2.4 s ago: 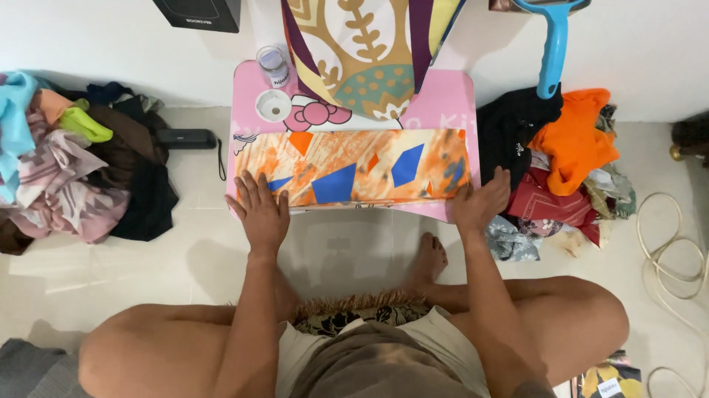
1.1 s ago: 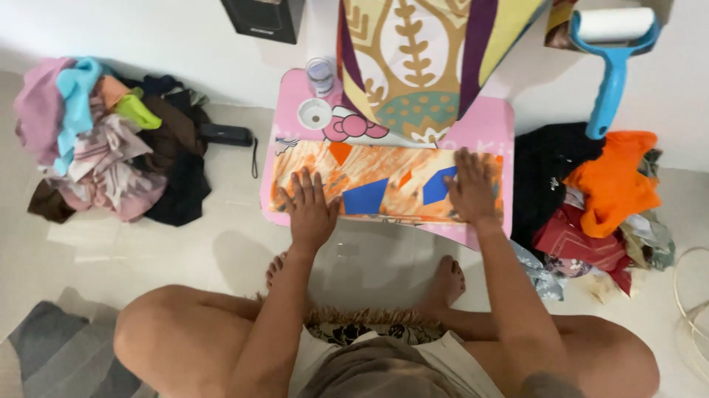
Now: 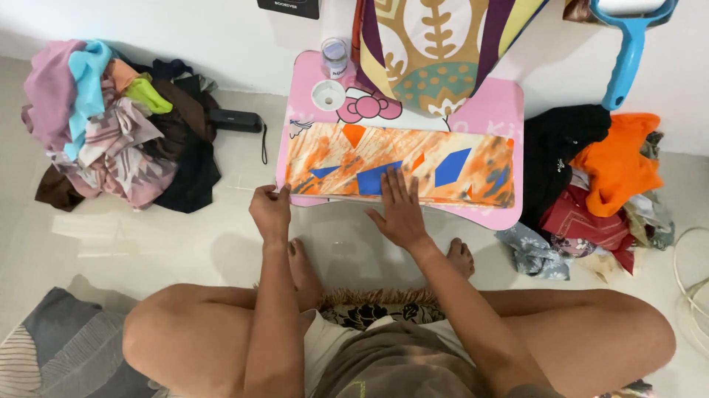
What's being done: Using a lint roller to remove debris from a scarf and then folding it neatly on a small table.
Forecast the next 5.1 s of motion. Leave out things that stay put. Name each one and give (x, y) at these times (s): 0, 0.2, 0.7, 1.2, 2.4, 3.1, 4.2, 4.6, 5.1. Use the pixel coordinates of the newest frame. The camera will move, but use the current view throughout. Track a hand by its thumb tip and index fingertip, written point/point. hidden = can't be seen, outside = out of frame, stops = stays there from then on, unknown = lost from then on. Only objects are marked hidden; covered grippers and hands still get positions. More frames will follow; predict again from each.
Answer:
left hand: (290, 187)/(276, 191) (287, 191)/(285, 196) (281, 190)/(283, 192) (402, 239)/(405, 211) (371, 215)/(379, 190) (371, 214)/(381, 185) (373, 222)/(386, 193) (371, 223)/(384, 195) (372, 231)/(382, 199)
right hand: (364, 209)/(382, 174) (334, 216)/(337, 185) (286, 198)/(276, 166) (289, 170)/(281, 145) (434, 176)/(444, 165) (454, 175)/(460, 161) (456, 187)/(456, 163) (457, 186)/(464, 165) (456, 187)/(465, 174)

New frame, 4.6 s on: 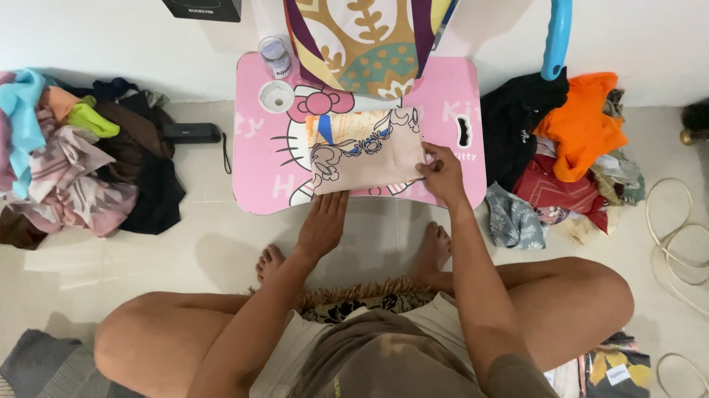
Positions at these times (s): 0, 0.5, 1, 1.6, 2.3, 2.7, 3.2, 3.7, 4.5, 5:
blue lint roller: (561, 15) (561, 15) (561, 15) (561, 15) (561, 15) (561, 15) (561, 15) (561, 15) outside (505, 87)
left hand: (339, 219)/(347, 189) (341, 226)/(346, 194) (346, 217)/(352, 202) (335, 156)/(328, 128) (339, 154)/(324, 125) (338, 154)/(323, 125) (339, 154)/(325, 125) (330, 161)/(311, 139) (345, 198)/(329, 169) (379, 200)/(349, 178)
right hand: (419, 169)/(422, 147) (419, 169)/(426, 156) (420, 168)/(427, 156) (338, 153)/(339, 132) (382, 137)/(392, 111) (344, 146)/(349, 119) (410, 147)/(425, 125) (568, 87)/(576, 79) (552, 17)/outside (500, 119)/(521, 98)

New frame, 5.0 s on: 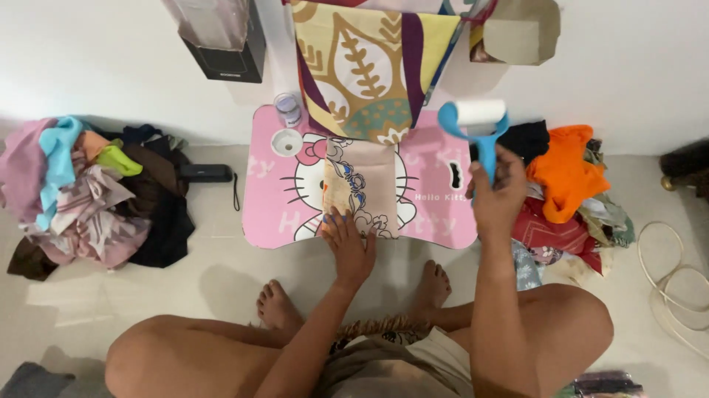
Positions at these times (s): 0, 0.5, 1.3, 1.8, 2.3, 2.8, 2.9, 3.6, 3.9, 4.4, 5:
orange and beige patterned scarf: (361, 188) (360, 185) (355, 188) (354, 184) (351, 182) (330, 185) (331, 185) (336, 188) (325, 194) (320, 183) (320, 183)
blue lint roller: (482, 138) (360, 225) (338, 196) (336, 186) (335, 165) (402, 184) (408, 183) (456, 186) (426, 198) (307, 198) (356, 190)
left hand: (375, 232)/(347, 211) (334, 230)/(334, 237) (335, 240)/(337, 245) (337, 232)/(339, 239) (334, 228)/(336, 233) (278, 194)/(266, 183) (302, 200)/(291, 185) (316, 206)/(301, 180) (296, 197)/(284, 174) (286, 199)/(282, 179) (287, 200)/(281, 180)
right hand: (477, 165)/(495, 148) (364, 245)/(366, 222) (338, 212)/(343, 196) (336, 204)/(342, 187) (338, 181)/(342, 166) (413, 198)/(415, 184) (418, 197)/(421, 184) (465, 205)/(468, 201) (435, 213)/(439, 203) (317, 201)/(318, 191) (373, 195)/(372, 184)

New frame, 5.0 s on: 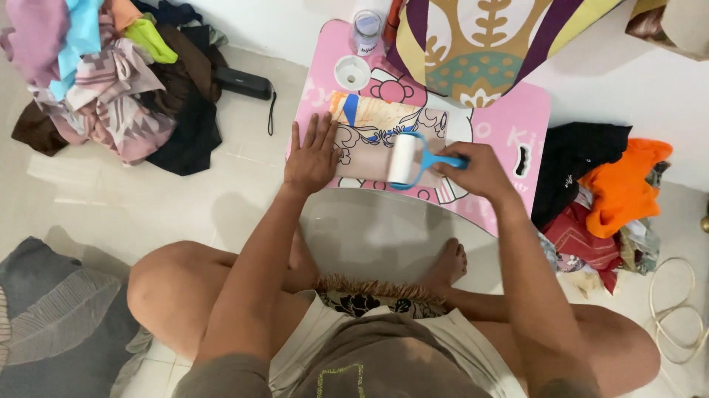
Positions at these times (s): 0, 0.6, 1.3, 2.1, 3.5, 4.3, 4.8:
blue lint roller: (422, 159) (458, 166) (431, 140) (432, 122) (366, 157) (375, 136) (454, 157)
left hand: (339, 149)/(336, 124) (338, 150)/(336, 124) (336, 153)/(337, 126) (347, 131)/(343, 100) (336, 139)/(331, 112) stops
right hand: (439, 170)/(441, 157) (474, 174)/(474, 164) (445, 150)/(450, 139) (445, 131)/(450, 124) (378, 167)/(384, 157) (388, 143)/(392, 135) (469, 166)/(472, 160)

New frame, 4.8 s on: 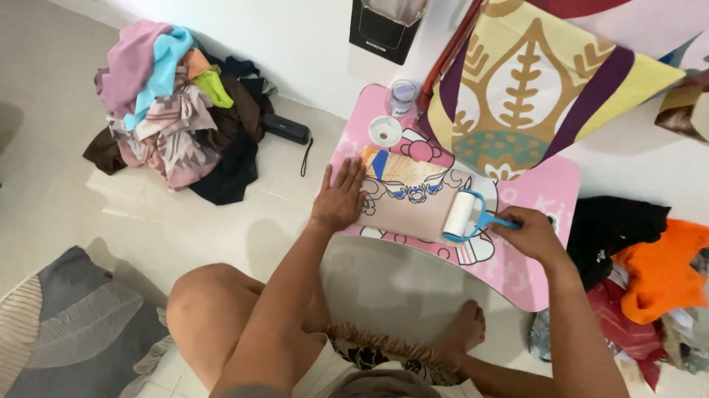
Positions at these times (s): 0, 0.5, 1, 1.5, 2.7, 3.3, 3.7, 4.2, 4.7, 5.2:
orange and beige patterned scarf: (407, 196) (407, 196) (407, 196) (419, 207) stops
blue lint roller: (479, 219) (413, 177) (514, 216) (479, 242) (456, 192) (468, 216) (489, 235) (423, 180) (477, 198) (476, 227)
left hand: (365, 194)/(364, 167) (365, 197)/(365, 172) (367, 198)/(362, 174) (413, 218)/(404, 189) (414, 216)/(407, 187) (401, 212)/(387, 185) (400, 215)/(386, 184) (387, 196)/(383, 167) stops
right hand: (493, 229)/(496, 223) (424, 187)/(427, 180) (523, 231)/(527, 232) (472, 267)/(491, 245) (470, 204)/(466, 189) (483, 228)/(480, 212) (502, 245)/(500, 234) (432, 181)/(438, 178) (488, 201)/(501, 204) (485, 233)/(498, 235)

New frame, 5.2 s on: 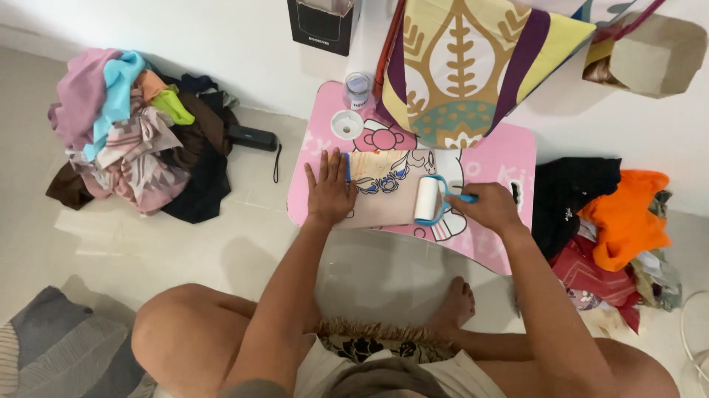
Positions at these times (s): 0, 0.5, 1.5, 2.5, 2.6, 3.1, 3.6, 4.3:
blue lint roller: (441, 199) (378, 201) (382, 168) (410, 204) (437, 206) (387, 182) (451, 180) (434, 170)
left hand: (354, 184)/(343, 157) (352, 197)/(343, 172) (345, 182)/(337, 159) stops
right hand: (450, 203)/(463, 203) (385, 202)/(400, 201) (387, 168)/(405, 169) (418, 207)/(435, 207) (446, 213)/(462, 213) (394, 186)/(410, 185) (458, 186)/(476, 187) (443, 170)/(460, 173)

